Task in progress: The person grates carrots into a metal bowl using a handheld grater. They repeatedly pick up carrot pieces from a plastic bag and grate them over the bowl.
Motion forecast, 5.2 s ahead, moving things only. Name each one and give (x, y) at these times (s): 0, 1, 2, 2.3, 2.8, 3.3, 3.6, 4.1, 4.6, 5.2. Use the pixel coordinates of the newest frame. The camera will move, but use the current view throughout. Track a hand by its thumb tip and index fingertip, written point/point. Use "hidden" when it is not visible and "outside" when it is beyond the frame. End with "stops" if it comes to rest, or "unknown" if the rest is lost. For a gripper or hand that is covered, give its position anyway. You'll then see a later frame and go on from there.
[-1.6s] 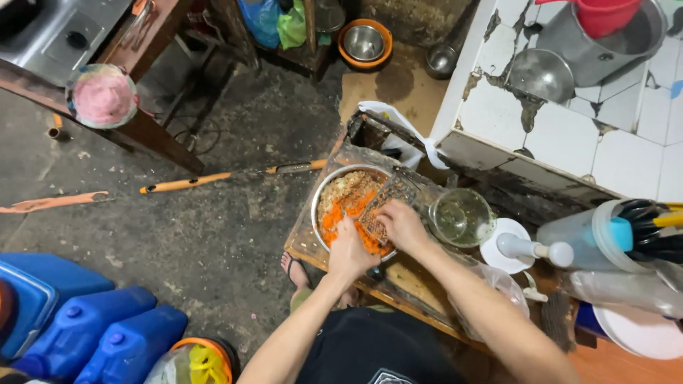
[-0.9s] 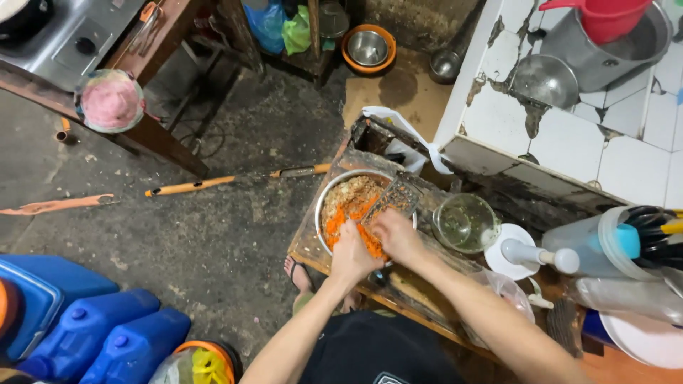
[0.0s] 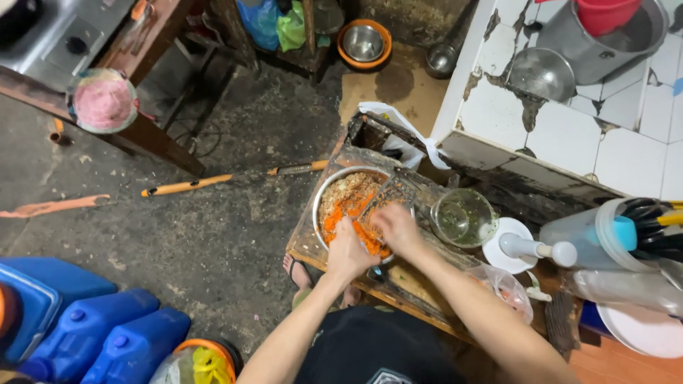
flat metal grater: (384, 208) (369, 196) (367, 191) (366, 189) (386, 209) (386, 204) stops
thick carrot piece: hidden hidden hidden hidden (495, 291) (378, 232) (384, 213) (378, 222) (384, 207) (387, 203)
left hand: (381, 261)/(357, 223) (361, 240)/(334, 202) (354, 246)/(322, 207) (357, 246)/(324, 207) (374, 255)/(349, 215) (374, 260)/(352, 221) stops
right hand: (370, 222)/(372, 223) (435, 207)/(432, 198) (468, 302)/(476, 304) (464, 299)/(480, 296) (489, 292)/(507, 280) (376, 235)/(380, 218) (371, 225)/(380, 211) (371, 221)/(377, 210) (371, 221)/(378, 211) (373, 224)/(380, 215)

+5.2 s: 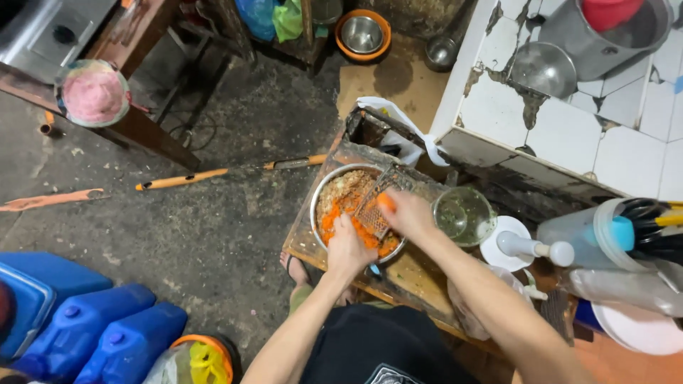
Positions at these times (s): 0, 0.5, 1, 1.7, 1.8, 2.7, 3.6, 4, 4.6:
thick carrot piece: (386, 203) (370, 224) (382, 203) (378, 223) (381, 212) (385, 212) (370, 230) (373, 229) (377, 217)

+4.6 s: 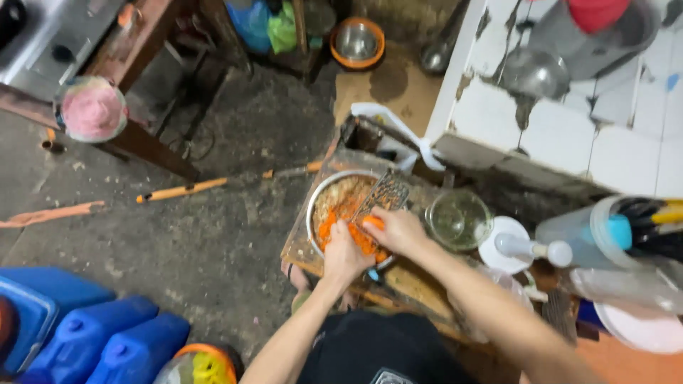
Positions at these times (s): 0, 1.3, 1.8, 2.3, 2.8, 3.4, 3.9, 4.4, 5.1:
thick carrot piece: (372, 223) (378, 213) (369, 224) (366, 228) (380, 207) (378, 214) (371, 213) (364, 227) (372, 214)
right hand: (363, 226)/(370, 222) (373, 220)/(378, 210) (368, 237)/(369, 220) stops

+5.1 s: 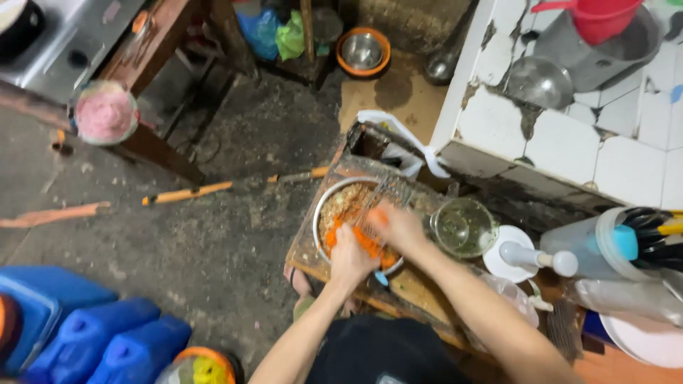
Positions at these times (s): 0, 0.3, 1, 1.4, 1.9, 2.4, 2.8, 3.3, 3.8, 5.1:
thick carrot piece: (377, 218) (374, 219) (371, 227) (375, 214) (365, 232) (384, 215) (376, 228) (381, 217) (384, 209) (375, 231)
right hand: (364, 225)/(372, 221) (366, 224)/(374, 219) (364, 222)/(374, 220) (368, 219)/(375, 213) (365, 226)/(367, 221) (368, 222)/(376, 222) (370, 225)/(376, 223) (372, 221)/(379, 222) (376, 218)/(387, 221) (375, 224)/(384, 223)

